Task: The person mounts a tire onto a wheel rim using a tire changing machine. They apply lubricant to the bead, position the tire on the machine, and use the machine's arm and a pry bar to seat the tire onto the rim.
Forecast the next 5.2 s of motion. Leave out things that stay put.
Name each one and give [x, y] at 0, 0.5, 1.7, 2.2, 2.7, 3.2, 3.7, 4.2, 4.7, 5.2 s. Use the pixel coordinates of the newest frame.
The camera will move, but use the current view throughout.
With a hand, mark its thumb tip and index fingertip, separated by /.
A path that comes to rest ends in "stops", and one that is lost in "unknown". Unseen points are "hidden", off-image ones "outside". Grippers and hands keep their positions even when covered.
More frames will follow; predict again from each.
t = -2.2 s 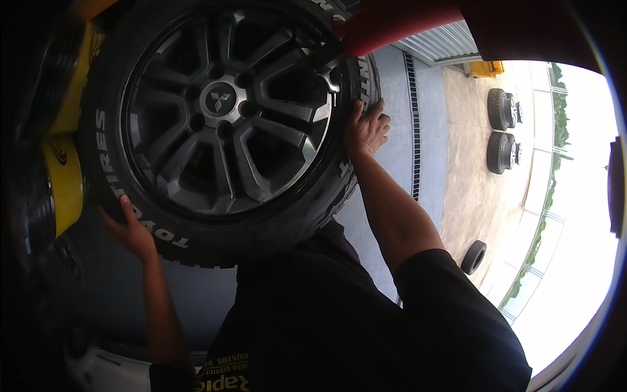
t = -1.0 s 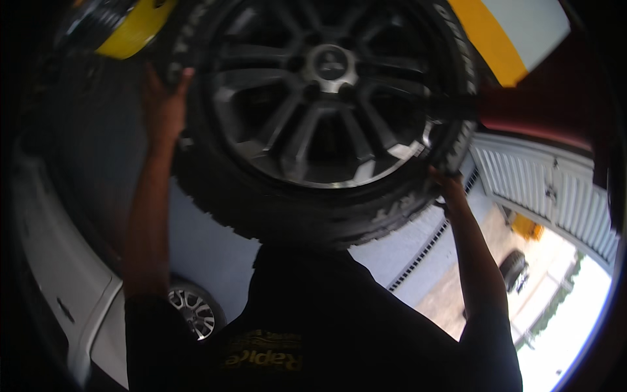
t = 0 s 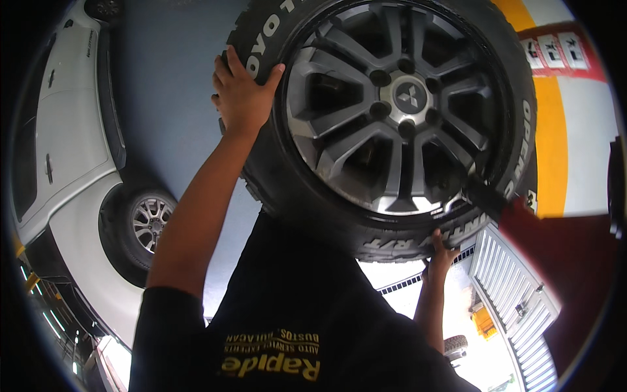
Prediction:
black Toyo tire on alloy rim: [384, 113] [384, 111] [388, 117] [393, 115] [394, 113] [408, 109] [411, 113] [407, 104] [397, 96] [408, 104]
left hand: [282, 65]/[232, 46] [280, 53]/[228, 41] [266, 39]/[242, 17] [261, 36]/[239, 15] [260, 37]/[237, 15] [289, 6]/outside [298, 6]/outside [293, 11]/outside [299, 1]/outside outside
right hand: [434, 231]/[451, 235] [439, 229]/[452, 224] [430, 239]/[452, 243] [428, 234]/[451, 243] [429, 235]/[450, 244] [420, 241]/[435, 254] [430, 247]/[433, 252] [420, 244]/[444, 252] [425, 249]/[445, 246] [418, 253]/[434, 257]

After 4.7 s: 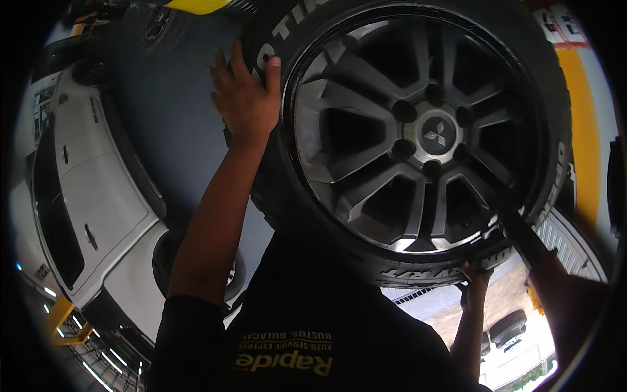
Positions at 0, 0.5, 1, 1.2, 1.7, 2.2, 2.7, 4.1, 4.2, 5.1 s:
black Toyo tire on alloy rim: [413, 135] [426, 138] [438, 147] [440, 146] [437, 153] [426, 157] [418, 151] [421, 142] [428, 143] [442, 191]
left hand: [276, 59]/[236, 44] [297, 39]/[259, 21] [349, 3]/outside outside outside outside outside [324, 217]/[283, 215] [333, 221]/[295, 223] [378, 260]/[355, 268]
right hand: [462, 265]/[484, 254] [457, 266]/[475, 263] [409, 276]/[427, 284] [397, 267]/[410, 279] [402, 267]/[397, 267] [458, 257]/[460, 277] [467, 258]/[470, 273] [494, 257]/[481, 250] [504, 253]/[491, 247] [548, 81]/[542, 67]

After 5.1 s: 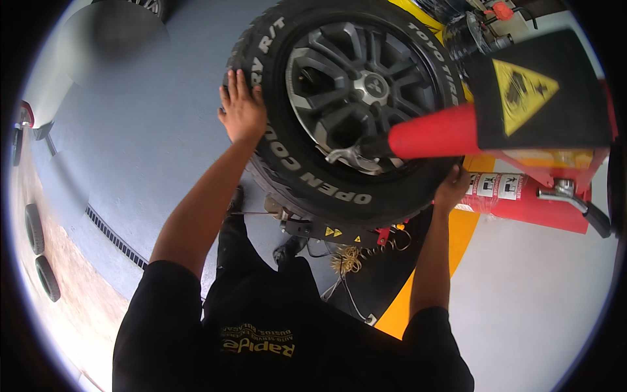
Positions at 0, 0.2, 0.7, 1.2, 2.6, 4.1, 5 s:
black Toyo tire on alloy rim: [353, 106] [360, 108] [361, 108] [361, 112] [364, 108] [351, 89] [357, 95]
left hand: [259, 87]/[240, 71] [259, 85]/[241, 70] [261, 86]/[243, 71] [257, 90]/[240, 74] [258, 83]/[242, 68] [316, 13]/outside [344, 9]/outside
right hand: [454, 170]/[455, 168] [431, 148]/[434, 140] [414, 155]/[411, 140] [415, 155]/[417, 136] [278, 176]/[281, 151] [247, 173]/[256, 137] [246, 150]/[263, 132]

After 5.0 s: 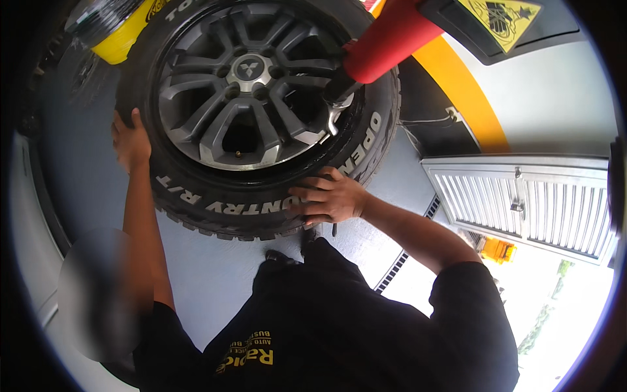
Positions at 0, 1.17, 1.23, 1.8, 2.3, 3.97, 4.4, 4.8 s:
black Toyo tire on alloy rim: [255, 98] [248, 91] [252, 92] [237, 93] [239, 96] [252, 80] [258, 87] [258, 90]
left hand: [136, 109]/[116, 112] [133, 95]/[112, 104] [140, 91]/[119, 99] [138, 75]/[124, 69] [143, 73]/[125, 69] [172, 23]/[162, 20] outside outside
right hand: [308, 220]/[294, 204] [207, 180]/[195, 159] [157, 195]/[146, 169] [141, 182]/[131, 157] [344, 164]/[377, 173] [372, 158]/[387, 165] [378, 170]/[388, 174] [385, 157]/[388, 169]

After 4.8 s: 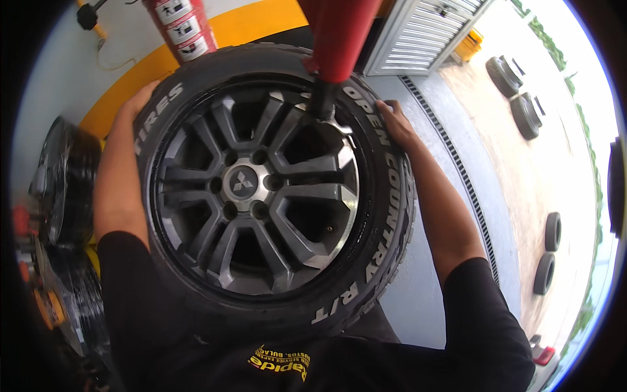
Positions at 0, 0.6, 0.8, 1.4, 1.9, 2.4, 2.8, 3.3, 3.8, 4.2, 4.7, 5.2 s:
black Toyo tire on alloy rim: [263, 188] [263, 186] [258, 187] [264, 189] [264, 192] [279, 184] [293, 176] [290, 182] [291, 181] [275, 192] [281, 191] [272, 193]
left hand: [167, 79]/[178, 88] [159, 88]/[166, 100] [160, 89]/[170, 97] [165, 81]/[170, 90] [217, 86]/[224, 90] [244, 79]/[252, 76] [249, 62]/[258, 61] [250, 59]/[258, 58] [251, 65]/[258, 64] [251, 69]/[255, 70] [253, 68]/[260, 62] [242, 78]/[252, 73]
right hand: [385, 104]/[390, 108] [378, 127]/[396, 110] [375, 132]/[393, 105] [387, 124]/[401, 107] [387, 123]/[395, 113] [378, 130]/[389, 116] [375, 130]/[388, 114] [376, 131]/[395, 114] [377, 141]/[401, 119] [377, 175]/[408, 146] [374, 182]/[410, 154] [372, 176]/[403, 150]

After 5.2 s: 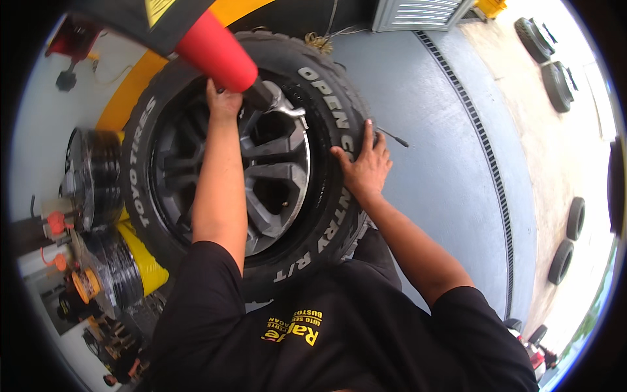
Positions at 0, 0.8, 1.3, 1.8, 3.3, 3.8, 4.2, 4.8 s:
black Toyo tire on alloy rim: [240, 169] [231, 177] [229, 175] [247, 173] [236, 172] stops
left hand: [211, 70]/[221, 62] [211, 254]/[185, 272] [208, 253]/[183, 270] [202, 261]/[196, 284] [222, 269]/[206, 281] [225, 269]/[206, 273] [211, 275]/[202, 279] [194, 277]/[186, 284]
right hand: [335, 148]/[373, 121] [356, 143]/[389, 116] [359, 147]/[386, 113] [354, 60]/[363, 57] [191, 38]/[194, 37] [190, 40]/[195, 40] [189, 41]/[193, 41] [184, 39]/[187, 36]

